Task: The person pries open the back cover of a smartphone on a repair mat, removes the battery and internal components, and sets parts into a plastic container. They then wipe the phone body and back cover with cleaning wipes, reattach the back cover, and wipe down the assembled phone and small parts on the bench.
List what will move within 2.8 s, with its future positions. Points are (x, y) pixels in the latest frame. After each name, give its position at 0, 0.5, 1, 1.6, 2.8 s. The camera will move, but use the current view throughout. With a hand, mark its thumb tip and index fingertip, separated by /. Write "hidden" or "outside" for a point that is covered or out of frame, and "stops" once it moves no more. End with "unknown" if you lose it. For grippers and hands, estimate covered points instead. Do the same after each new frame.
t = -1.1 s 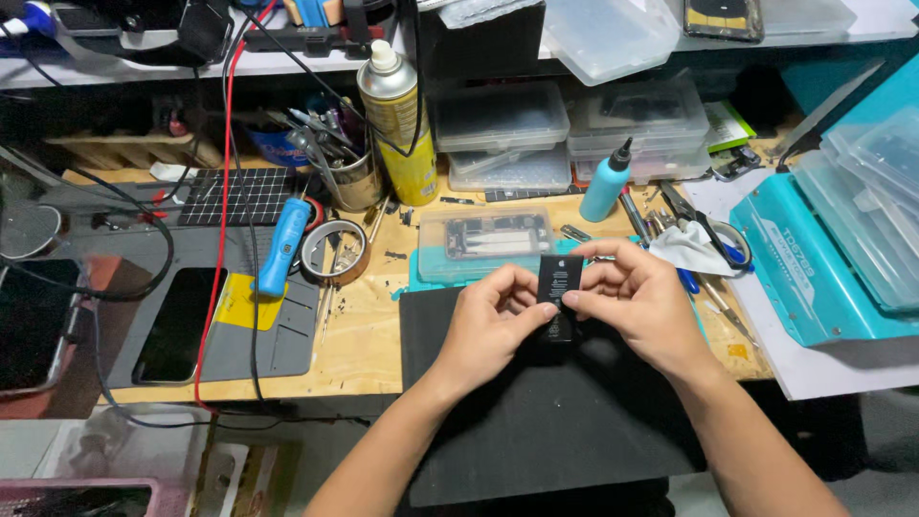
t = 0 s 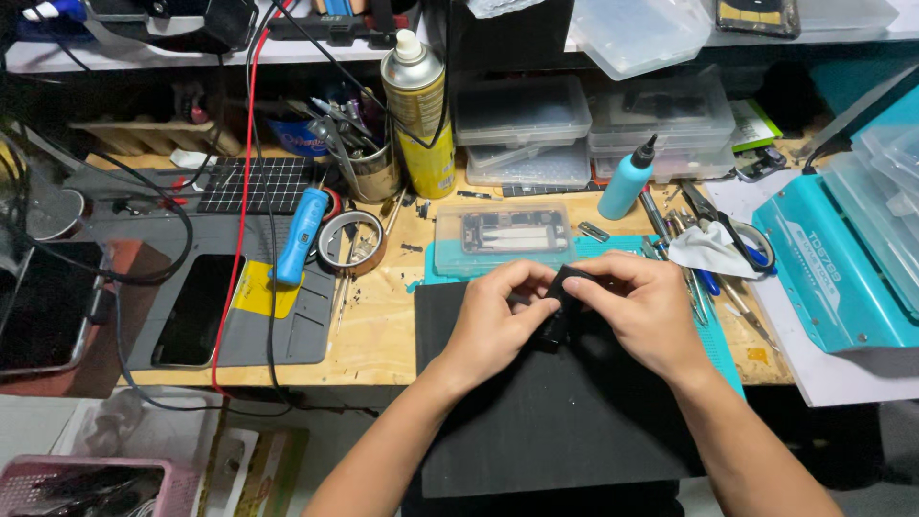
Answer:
black phone battery: (559, 306) (397, 238) (355, 240) stops
slim dark-handled tool: hidden hidden (638, 273) (630, 266) (726, 225)
left hand: (554, 303)/(553, 285) (395, 238)/(391, 215) (467, 256)/(453, 217) (586, 278)/(585, 246) (606, 268)/(619, 256)
right hand: (572, 286)/(570, 272) (567, 285)/(568, 247) (521, 263)/(504, 247) (623, 273)/(624, 257) (680, 259)/(699, 259)

